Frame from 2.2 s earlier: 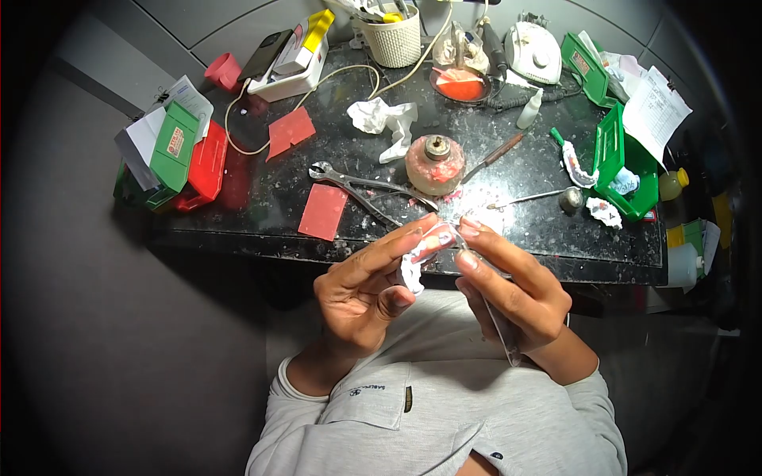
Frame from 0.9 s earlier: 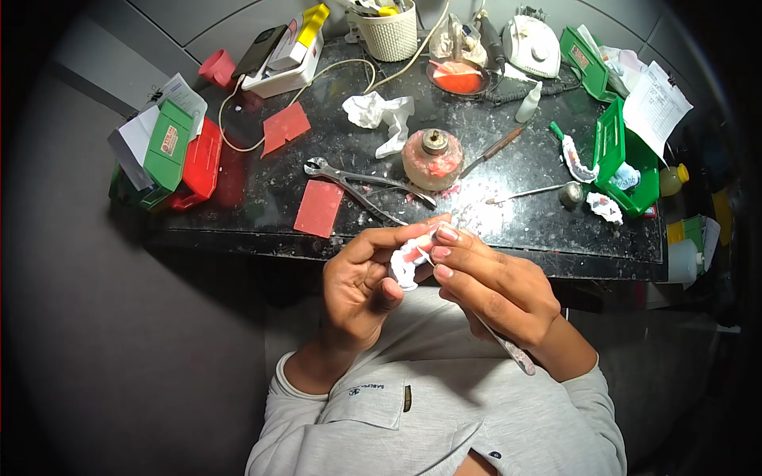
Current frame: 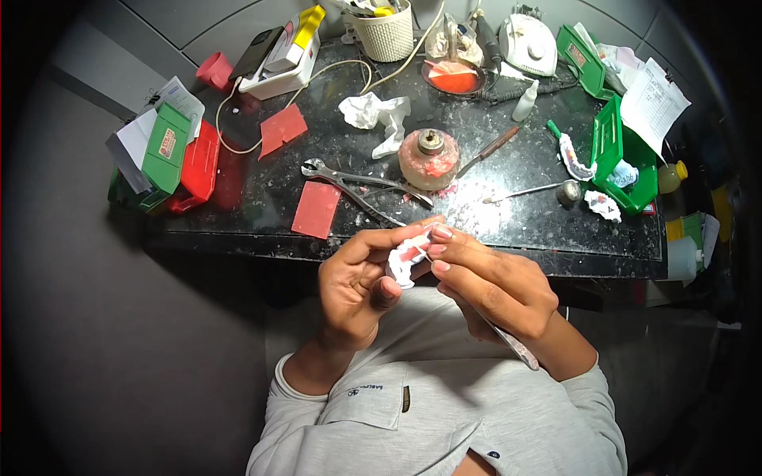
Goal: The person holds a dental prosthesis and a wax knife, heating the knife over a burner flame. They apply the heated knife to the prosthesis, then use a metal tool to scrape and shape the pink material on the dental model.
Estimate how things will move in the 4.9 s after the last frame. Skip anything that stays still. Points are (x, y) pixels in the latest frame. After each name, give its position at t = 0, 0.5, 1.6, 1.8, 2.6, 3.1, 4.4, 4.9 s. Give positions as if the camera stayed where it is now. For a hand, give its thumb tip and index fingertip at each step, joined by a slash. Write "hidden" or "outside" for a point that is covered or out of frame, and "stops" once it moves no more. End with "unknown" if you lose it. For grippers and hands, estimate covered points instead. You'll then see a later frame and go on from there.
white dental model with pink wax: (408, 255) (408, 253) (401, 247) (396, 265) (394, 273) (394, 273) (399, 243) (408, 258)
metal wax carving tool: (479, 312) (481, 310) (518, 292) (534, 266) (490, 281) (489, 274) (547, 223) (497, 311)
left hand: (396, 285)/(414, 223) (384, 275)/(414, 224) (344, 231)/(404, 222) (339, 229)/(394, 223) (365, 245)/(396, 232) (364, 248)/(389, 234) (377, 236)/(387, 201) (412, 275)/(382, 235)
right hand: (444, 280)/(443, 259) (445, 279)/(446, 257) (469, 256)/(469, 237) (488, 249)/(479, 236) (443, 280)/(432, 270) (446, 278)/(432, 269) (513, 233)/(498, 228) (451, 283)/(450, 259)

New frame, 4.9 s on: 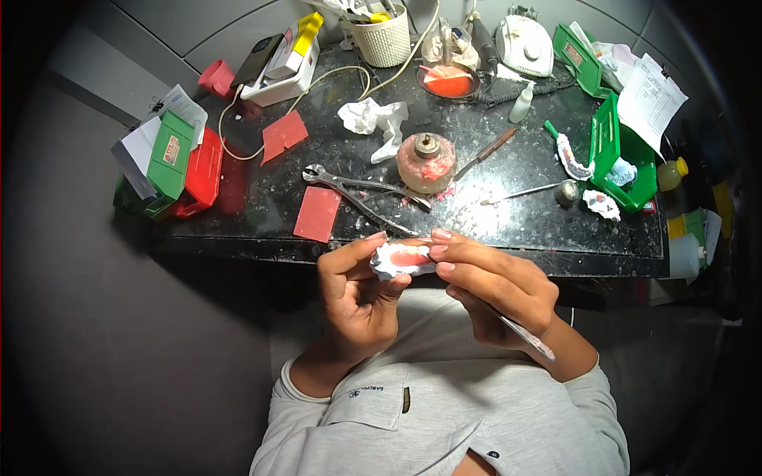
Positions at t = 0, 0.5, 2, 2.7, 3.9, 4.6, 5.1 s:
left hand: (408, 276)/(377, 237) (417, 281)/(374, 235) (415, 281)/(373, 239) (408, 271)/(381, 233) (398, 276)/(391, 256) (402, 276)/(378, 251) (415, 280)/(372, 241)
right hand: (446, 283)/(443, 260) (442, 290)/(441, 266) (457, 280)/(447, 271) (463, 272)/(447, 255) (443, 286)/(444, 262) stops

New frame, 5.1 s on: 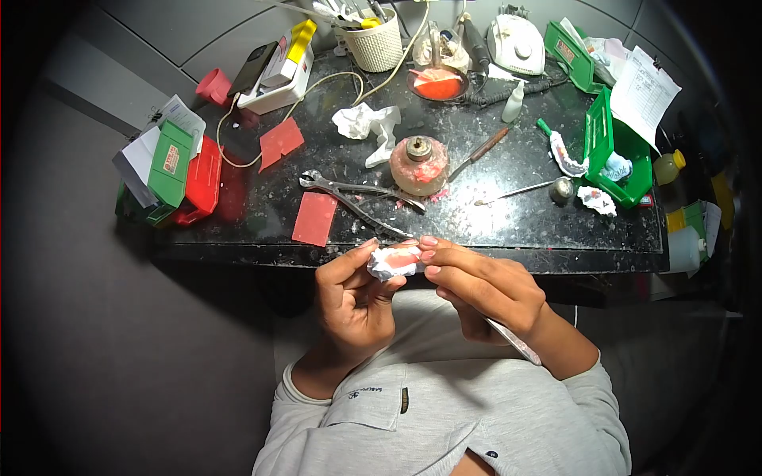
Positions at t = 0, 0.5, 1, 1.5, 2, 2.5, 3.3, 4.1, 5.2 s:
white dental model with pink wax: (396, 261) (396, 259) (397, 260) (398, 257) (402, 260) (395, 274) (382, 245) (373, 256) (391, 260)
metal wax carving tool: (481, 314) (486, 309) (491, 304) (477, 311) (490, 313) (506, 285) (543, 205) (529, 216) (507, 309)
left hand: (407, 280)/(365, 244) (400, 276)/(361, 236) (391, 275)/(358, 235) (398, 269)/(371, 232) (394, 271)/(371, 233) (381, 269)/(378, 227) (365, 239)/(365, 198) (354, 235)/(374, 201) (386, 249)/(405, 212)
right hand: (439, 284)/(438, 262) (449, 277)/(438, 265) (451, 273)/(439, 264) (442, 276)/(434, 249) (450, 275)/(438, 248) (466, 253)/(456, 219) (519, 185)/(510, 171) (501, 194)/(498, 179) (457, 278)/(451, 263)

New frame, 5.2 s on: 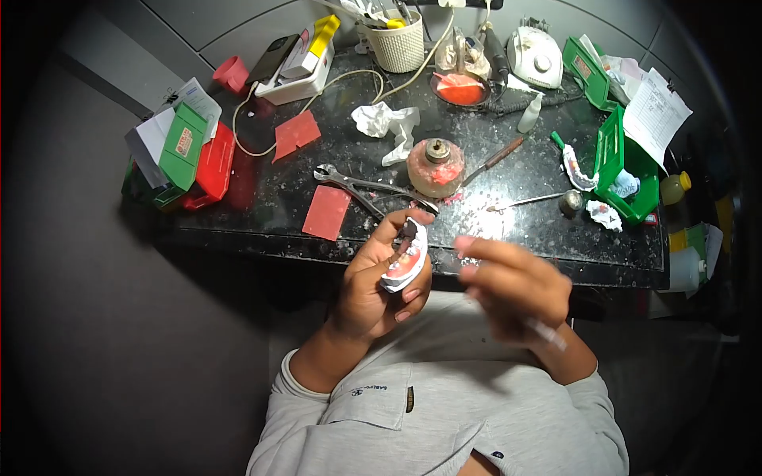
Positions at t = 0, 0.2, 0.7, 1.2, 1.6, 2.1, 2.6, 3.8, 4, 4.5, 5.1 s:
white dental model with pink wax: (406, 258) (415, 262) (412, 265) (411, 265) (412, 267) (411, 270) (415, 275) (425, 261) stops
metal wax carving tool: (518, 312) (475, 326) (470, 329) (471, 325) (474, 323) (481, 322) (501, 305) (512, 290) stops
left hand: (402, 246)/(423, 212) (414, 244)/(431, 218) (414, 246)/(427, 220) (411, 240)/(428, 221) (412, 249)/(433, 228) (412, 252)/(435, 230) (415, 253)/(443, 239) (433, 279)/(421, 237) (437, 280)/(420, 236) (428, 271)/(419, 236) (426, 268)/(418, 237)
right hand: (471, 279)/(468, 264) (443, 306)/(438, 283) (438, 305)/(435, 285) (442, 299)/(437, 284) (440, 299)/(437, 282) (444, 301)/(440, 286) (461, 294)/(455, 269) (464, 282)/(464, 257) (464, 283)/(464, 262) (464, 276)/(460, 263) (463, 273)/(457, 263)

